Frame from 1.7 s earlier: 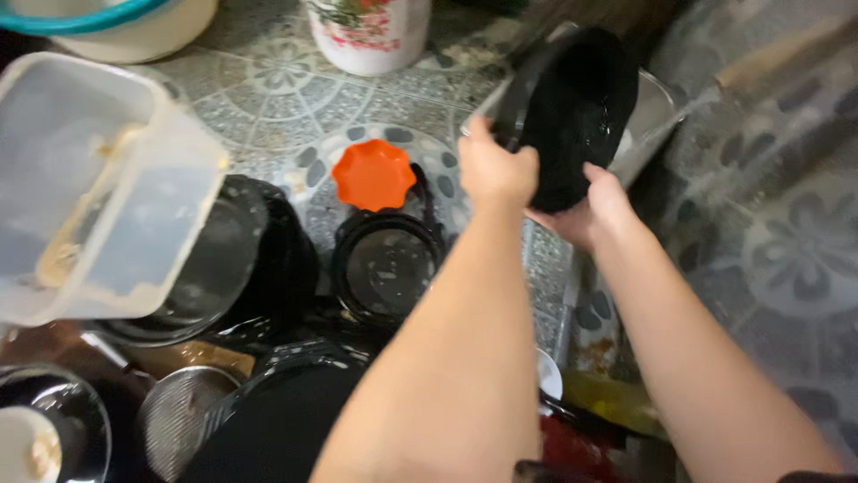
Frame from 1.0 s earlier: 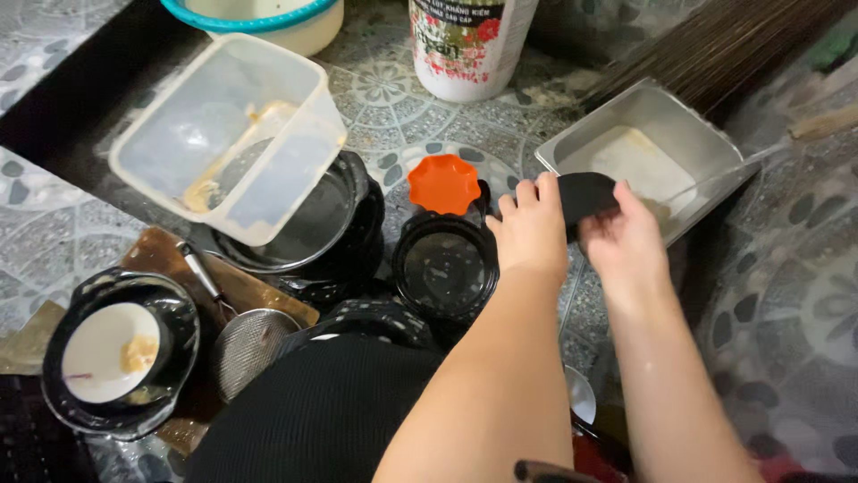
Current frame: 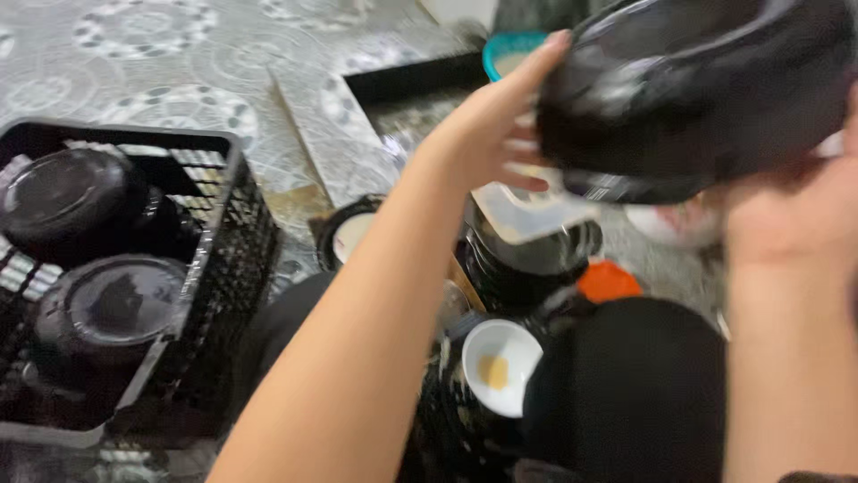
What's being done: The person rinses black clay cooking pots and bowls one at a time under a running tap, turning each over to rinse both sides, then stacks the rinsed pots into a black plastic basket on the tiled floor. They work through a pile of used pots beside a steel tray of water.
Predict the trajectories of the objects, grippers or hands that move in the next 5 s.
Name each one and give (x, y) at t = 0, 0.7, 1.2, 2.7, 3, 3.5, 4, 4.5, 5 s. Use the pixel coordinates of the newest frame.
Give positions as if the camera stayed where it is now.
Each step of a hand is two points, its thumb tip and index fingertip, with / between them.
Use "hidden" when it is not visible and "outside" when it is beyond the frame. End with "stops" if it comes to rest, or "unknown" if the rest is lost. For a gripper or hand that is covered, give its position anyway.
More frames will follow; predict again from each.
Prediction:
black clay pot: (697, 94) (97, 248) (84, 264) (114, 295) (119, 291) (113, 284) (95, 302) stops
black clay pot: (349, 235) (349, 235) (349, 235) (349, 235) (349, 235) (349, 235) (349, 235) (349, 235) (373, 251)
small white bowl with dark outside: (351, 237) (351, 237) (351, 237) (351, 237) (351, 237) (351, 237) (351, 237) (351, 237) (408, 211)
left hand: (551, 53)/(546, 103) (32, 251)/(38, 253) (40, 268)/(22, 297) (59, 291)/(67, 312) (73, 290)/(47, 322) (81, 276)/outside (319, 96)/(288, 100) (357, 261)/(320, 279) (376, 287)/(360, 297)
right hand: outside/(795, 56) (171, 162)/(181, 205) (136, 221)/(138, 245) (147, 264)/(196, 237) (146, 264)/(171, 252) (133, 205)/(149, 184) (365, 137)/(363, 134) (406, 257)/(412, 262) (437, 240)/(427, 226)

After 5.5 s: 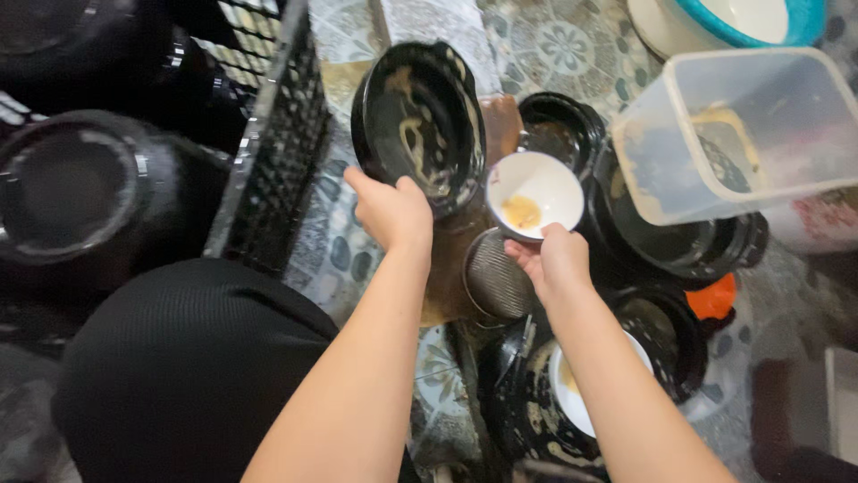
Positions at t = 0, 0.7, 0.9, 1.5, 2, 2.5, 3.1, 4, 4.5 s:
black clay pot: (418, 130) (429, 113) (491, 96) (707, 198) outside outside outside outside outside
small white bowl with dark outside: (534, 196) (495, 198) (489, 233) stops
left hand: (399, 184)/(360, 172) (406, 171)/(368, 159) (456, 173)/(412, 155) (635, 287)/(606, 242) outside outside outside/(831, 475) outside outside
right hand: (546, 227)/(528, 219) (532, 207)/(524, 210) (559, 182)/(548, 184) outside/(798, 243) outside outside outside outside outside

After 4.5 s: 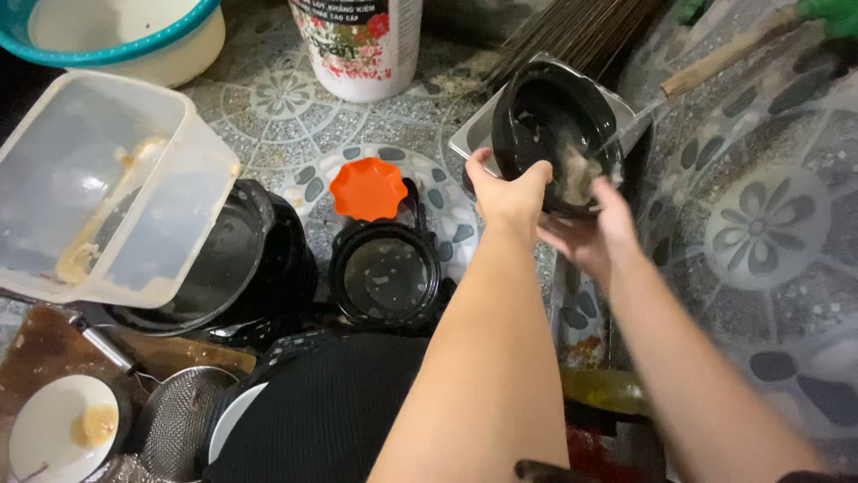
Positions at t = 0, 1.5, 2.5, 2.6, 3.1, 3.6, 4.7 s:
black clay pot: (556, 138) (649, 173) (624, 206) (624, 208) (605, 196) (557, 169) (548, 151)
left hand: (549, 169)/(490, 151) (564, 223)/(569, 221) (560, 216)/(551, 231) (562, 215)/(551, 233) (554, 188)/(551, 206) (542, 200)/(506, 175) (548, 186)/(492, 155)
right hand: (602, 181)/(564, 185) (705, 192)/(712, 178) (688, 194)/(677, 189) (688, 196)/(675, 189) (671, 192)/(646, 195) (619, 190)/(597, 196) (551, 199)/(523, 207)

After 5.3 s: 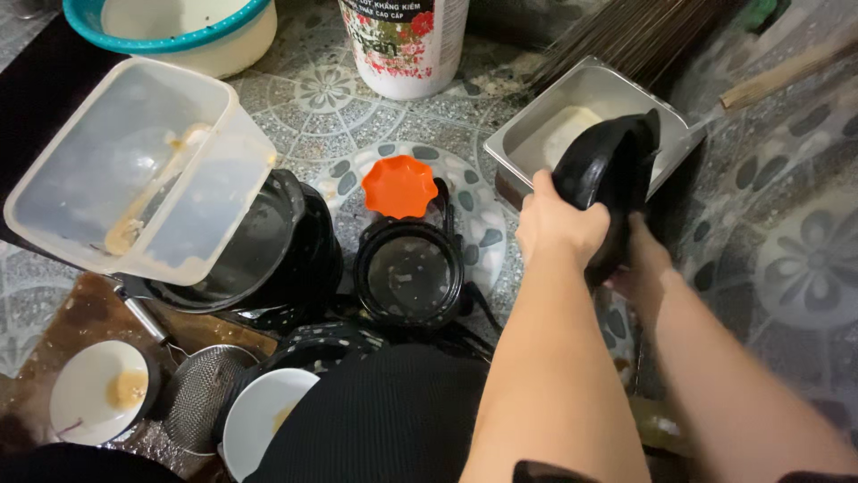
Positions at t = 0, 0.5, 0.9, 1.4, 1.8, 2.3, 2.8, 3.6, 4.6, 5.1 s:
black clay pot: (606, 185) (587, 181) (597, 153) (591, 183) (571, 176) (609, 181) (618, 192) (579, 151) (584, 164) (602, 176)
left hand: (596, 208)/(550, 179) (587, 198)/(530, 185) (608, 198)/(546, 166) (576, 188)/(526, 181) (562, 188)/(513, 199) (567, 122)/(547, 163) (557, 190)/(550, 193) (536, 184)/(509, 151) (547, 192)/(515, 165) (570, 154)/(560, 186)
right hand: (615, 199)/(577, 220) (638, 220)/(610, 214) (599, 208)/(587, 210) (648, 179)/(646, 184) (640, 221)/(596, 229) (671, 208)/(652, 209) (697, 151)/(673, 162) (639, 183)/(612, 178) (585, 227)/(568, 224) (627, 224)/(613, 224)

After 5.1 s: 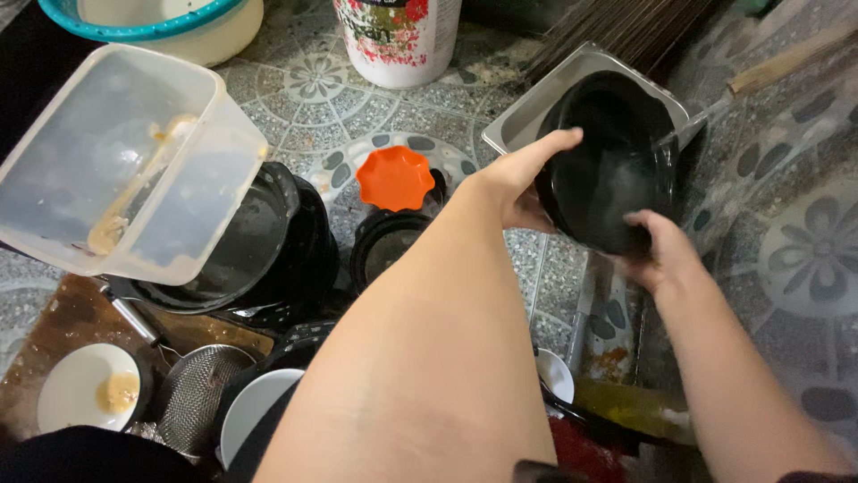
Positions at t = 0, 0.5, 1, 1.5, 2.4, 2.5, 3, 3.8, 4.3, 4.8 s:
black clay pot: (606, 164) (610, 161) (623, 189) (577, 166) (580, 183) (592, 182) (635, 165) (630, 147) (664, 171) (693, 161)
left hand: (577, 141)/(564, 173) (575, 203)/(575, 193) (583, 221)/(582, 218) (550, 206)/(543, 195) (583, 224)/(528, 194) (590, 224)/(534, 182) (548, 143)/(508, 146) (499, 135)/(465, 159) (493, 139)/(463, 162) (506, 137)/(503, 157)
right hand: (629, 212)/(614, 213) (658, 211)/(669, 195) (576, 198)/(583, 156) (568, 237)/(555, 229) (596, 170)/(578, 172) (580, 152)/(577, 153) (726, 174)/(693, 153) (716, 139)/(686, 122) (755, 183)/(729, 162) (800, 179)/(765, 161)

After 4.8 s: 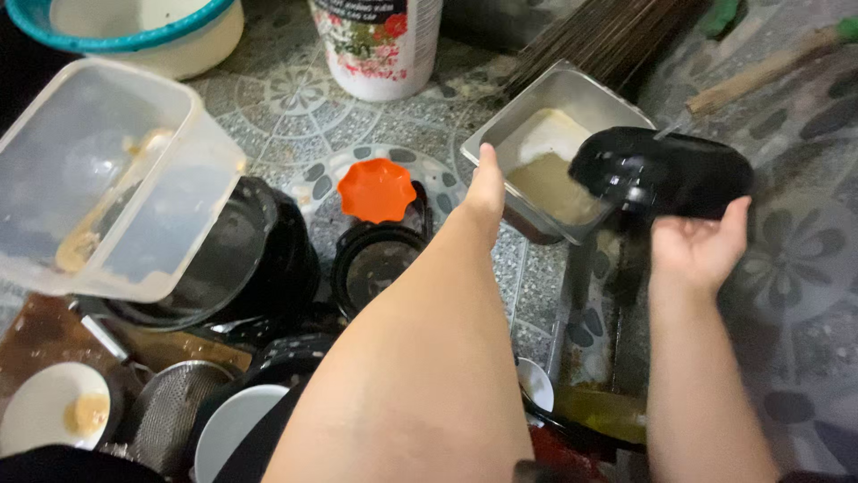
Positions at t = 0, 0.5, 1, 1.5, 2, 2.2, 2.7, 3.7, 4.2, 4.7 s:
black clay pot: (661, 173) (663, 170) (626, 194) (632, 184) (618, 198) (608, 176) (600, 161) (606, 148) outside outside
left hand: (487, 149)/(485, 168) (491, 137)/(493, 155) (533, 153)/(494, 169) (594, 147)/(537, 167) (588, 139)/(563, 159) (605, 163)/(553, 159) (548, 188)/(531, 153) (461, 58)/(435, 91) outside/(178, 56) unknown
right hand: (757, 190)/(726, 173) (752, 164)/(737, 154) (712, 172)/(684, 156) (637, 161)/(641, 159) (598, 263)/(609, 231) (590, 252)/(603, 220) (576, 244)/(582, 231) (721, 134)/(639, 102) outside unknown

